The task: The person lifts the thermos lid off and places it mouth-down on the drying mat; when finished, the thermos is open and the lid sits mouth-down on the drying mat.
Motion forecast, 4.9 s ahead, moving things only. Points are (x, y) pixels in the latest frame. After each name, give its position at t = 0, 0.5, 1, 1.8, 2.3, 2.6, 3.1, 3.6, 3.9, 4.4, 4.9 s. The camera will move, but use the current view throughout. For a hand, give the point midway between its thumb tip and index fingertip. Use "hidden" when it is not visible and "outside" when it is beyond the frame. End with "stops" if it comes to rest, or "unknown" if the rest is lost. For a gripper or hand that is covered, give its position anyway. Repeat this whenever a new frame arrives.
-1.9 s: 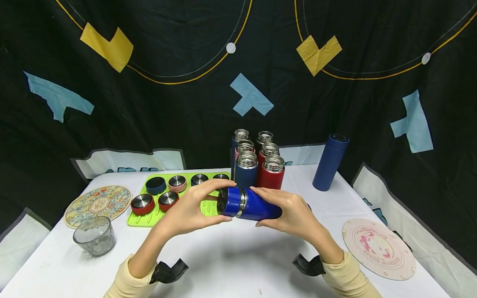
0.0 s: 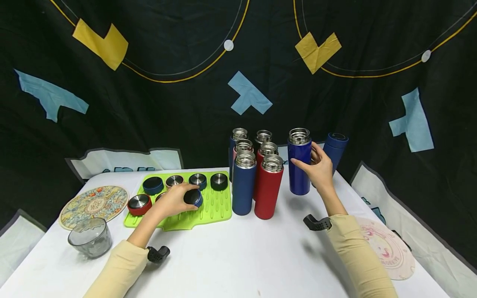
glossy blue thermos body: (299, 163) (291, 163) (288, 165) stops
matte navy thermos body: (332, 157) (332, 157) (332, 157) (332, 157) (332, 157) (332, 157) (327, 167) (330, 168) (334, 164) (326, 174) (299, 188)
matte navy thermos lid: (338, 139) (338, 139) (338, 139) (338, 139) (338, 139) (338, 139) (337, 140) (340, 143) (348, 139) (337, 136) (292, 141)
left hand: (193, 197) (194, 196) (194, 196) (186, 205) (176, 222) (175, 226) (177, 227) (176, 226) (180, 222) (197, 207) (215, 189)
right hand: (296, 150) (287, 151) (284, 155) (289, 158) (323, 159) (330, 156) (326, 155) (327, 157) (331, 155) (323, 155) (290, 165)

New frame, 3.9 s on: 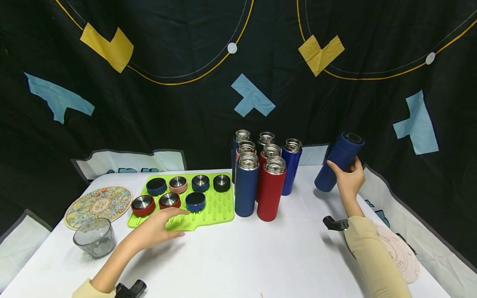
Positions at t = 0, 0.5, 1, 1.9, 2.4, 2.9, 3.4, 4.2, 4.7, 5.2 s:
matte navy thermos body: (337, 166) (327, 172) (300, 182) (263, 200) (261, 206) stops
matte navy thermos lid: (351, 142) (340, 138) (295, 143) (232, 192) (225, 201) stops
left hand: (182, 223) (199, 208) (217, 190) (222, 189) (223, 203) (221, 204) (220, 203) (225, 203) (225, 201) (228, 203)
right hand: (334, 157) (326, 157) (293, 166) (250, 198) (246, 205) stops

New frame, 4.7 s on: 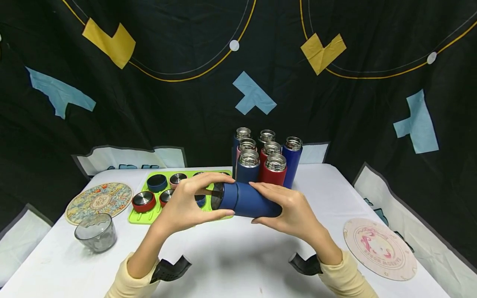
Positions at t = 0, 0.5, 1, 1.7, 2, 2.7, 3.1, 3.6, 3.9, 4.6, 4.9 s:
left hand: (226, 197) (229, 199) (228, 197) (227, 208) (226, 198) (225, 201) (224, 198) (225, 196) (224, 187) (227, 199) (228, 194)

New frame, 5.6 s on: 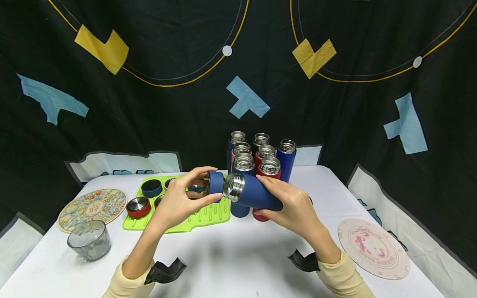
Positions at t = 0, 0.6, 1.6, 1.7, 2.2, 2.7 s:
matte navy thermos body: (261, 195) (284, 183) (310, 177) (310, 177) (304, 179) (301, 179)
matte navy thermos lid: (214, 184) (215, 188) (214, 188) (214, 190) (218, 196) (218, 198)
left hand: (213, 183) (213, 186) (213, 188) (213, 190) (216, 197) (216, 198)
right hand: (252, 195) (276, 176) (307, 170) (307, 170) (301, 172) (298, 173)

